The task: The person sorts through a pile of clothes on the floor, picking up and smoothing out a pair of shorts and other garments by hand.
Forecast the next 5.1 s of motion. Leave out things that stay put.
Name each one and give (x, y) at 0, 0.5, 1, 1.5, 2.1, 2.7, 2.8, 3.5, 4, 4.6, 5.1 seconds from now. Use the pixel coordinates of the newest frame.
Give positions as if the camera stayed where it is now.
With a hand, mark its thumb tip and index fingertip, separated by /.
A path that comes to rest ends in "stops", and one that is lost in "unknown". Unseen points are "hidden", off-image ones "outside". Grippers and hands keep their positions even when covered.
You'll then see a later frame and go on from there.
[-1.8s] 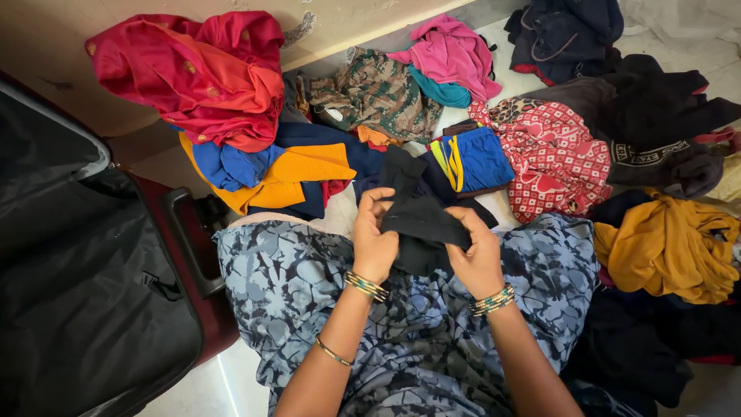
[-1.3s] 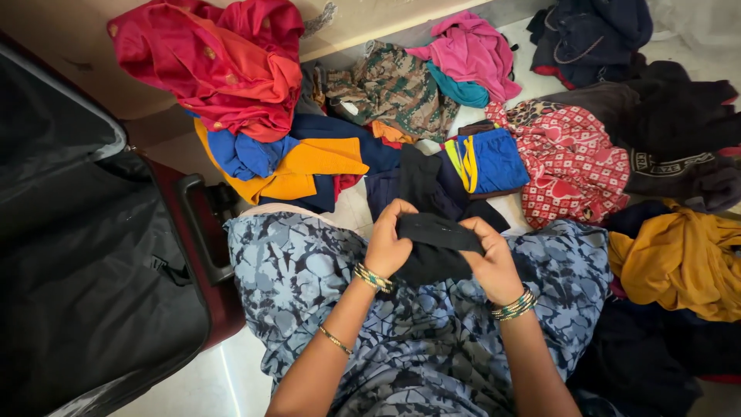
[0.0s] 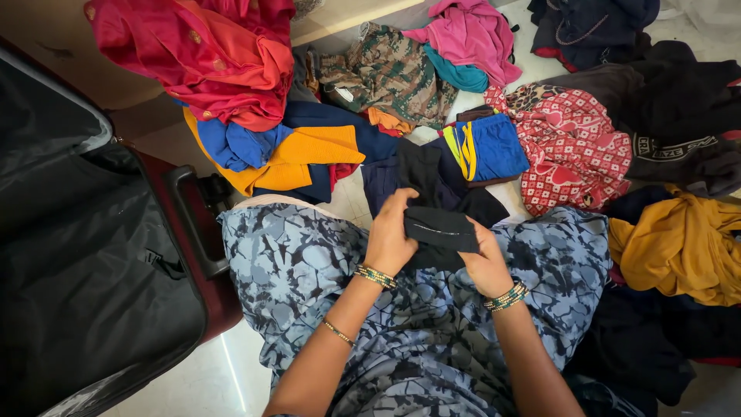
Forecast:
black pants with white logo: (437, 227) (438, 228) (423, 219) (437, 232) (435, 225) (421, 232) (421, 233) (437, 243) (432, 241) (439, 234) (444, 243)
left hand: (412, 231)/(418, 197) (411, 232)/(425, 205) (405, 212)/(401, 189) (422, 238)/(420, 214) (416, 222)/(415, 204) (409, 217)/(404, 197) (409, 221)/(405, 202) (420, 235)/(419, 220) (417, 235)/(404, 223) (419, 231)/(428, 219) (430, 261)/(444, 250)
right hand: (450, 243)/(444, 222) (454, 231)/(453, 220) (429, 247)/(434, 220) (463, 233)/(456, 215) (447, 241)/(446, 227) (425, 257)/(430, 235) (430, 253)/(432, 231) (448, 271)/(442, 265) (446, 247)/(448, 232) (455, 238)/(457, 224) (447, 231)/(453, 209)

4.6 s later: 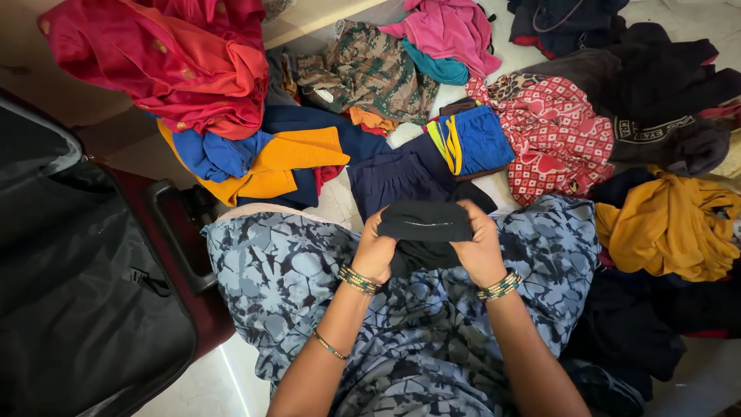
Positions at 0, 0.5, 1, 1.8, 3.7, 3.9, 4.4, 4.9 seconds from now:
black pants with white logo: (426, 229) (431, 238) (427, 224) (445, 161) outside (414, 93) (382, 160) (392, 156)
left hand: (406, 227)/(414, 215) (419, 257)/(433, 245) (413, 216)/(432, 210) (317, 81)/(304, 139) unknown
right hand: (443, 232)/(443, 218) (434, 226)/(438, 203) (455, 234)/(461, 227) (666, 179)/(659, 184) outside (537, 154)/(542, 151) (446, 249)/(451, 238) (471, 245)/(470, 233)

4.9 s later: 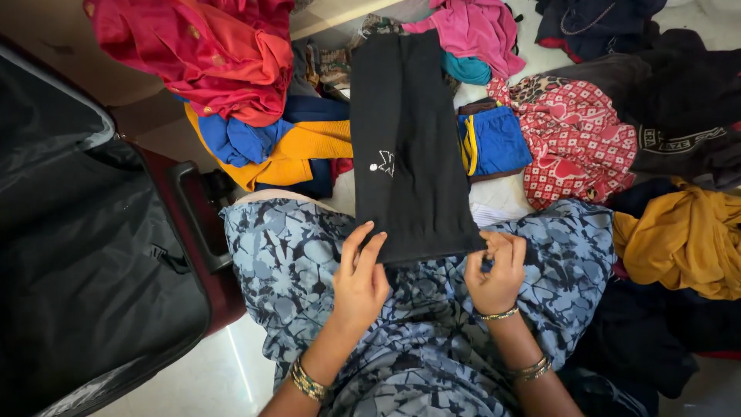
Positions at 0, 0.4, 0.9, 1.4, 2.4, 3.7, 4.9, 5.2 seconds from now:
black pants with white logo: (409, 156) (401, 163) (413, 150) (506, 203) (490, 236) (491, 247) (497, 243) (496, 241)
left hand: (375, 265)/(383, 242) (380, 270)/(391, 254) (379, 225)/(388, 201) (406, 177)/(419, 147) (471, 325)/(472, 317) (335, 159)/(328, 160) (352, 152)/(366, 144) (356, 158)/(376, 145)
right hand: (482, 249)/(481, 237) (470, 247)/(464, 243) (500, 194)/(508, 184) outside (600, 262)/(594, 255) (494, 279)/(493, 268) (435, 317)/(433, 271) (474, 325)/(445, 289)

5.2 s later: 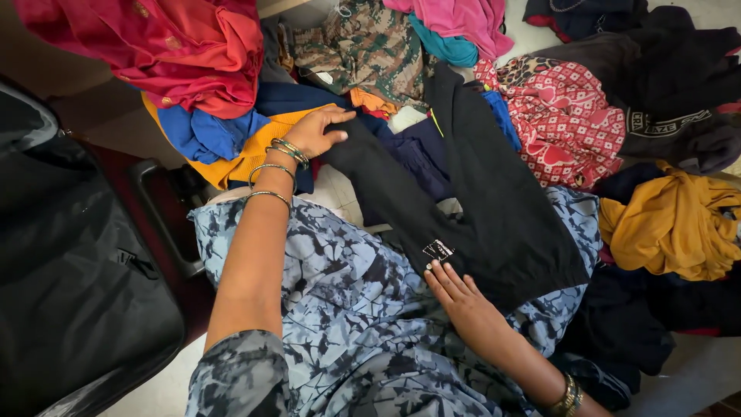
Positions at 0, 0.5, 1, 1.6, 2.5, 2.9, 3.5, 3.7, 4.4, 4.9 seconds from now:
black pants with white logo: (480, 220) (479, 220) (482, 213) (487, 211) (476, 212) (476, 212) (475, 210) (473, 211) (465, 207) (466, 203)
left hand: (333, 134)/(354, 120) (320, 134)/(350, 96) (355, 153)/(375, 141) (389, 182)/(399, 172) (351, 146)/(339, 152) (354, 133)/(336, 136) (375, 165)/(375, 155) (368, 166)/(376, 144) (430, 83)/(414, 75) (418, 76)/(410, 49)
right hand: (457, 305)/(428, 270) (464, 320)/(435, 286) (431, 218)/(434, 209) (436, 215)/(436, 197) (410, 256)/(417, 246) (414, 258)/(408, 244) (408, 257)/(402, 240) (403, 258)/(400, 225) (494, 183)/(499, 169) (501, 193)/(503, 182)

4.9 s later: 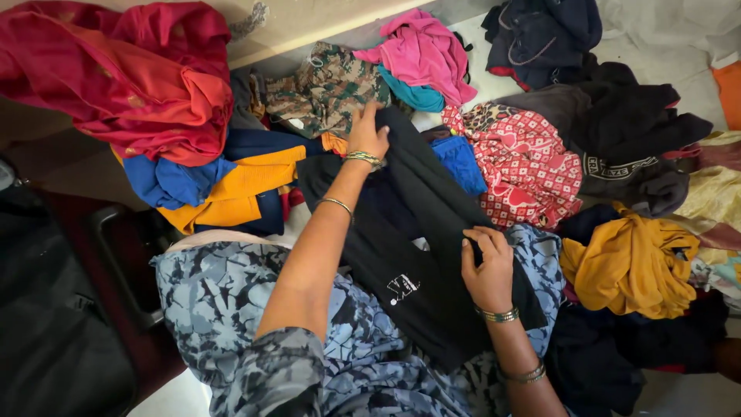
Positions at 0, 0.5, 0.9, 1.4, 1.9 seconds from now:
black pants with white logo: (434, 249) (435, 252) (431, 256) (390, 254) (386, 255)
left hand: (384, 123)/(375, 98) (411, 178)/(418, 145) (399, 160)/(431, 132) (335, 184)/(334, 180) (295, 214)/(320, 201)
right hand: (467, 241)/(468, 231) (475, 262)/(486, 236) (495, 299)/(528, 277) (460, 361)/(449, 344) (456, 377)/(431, 357)

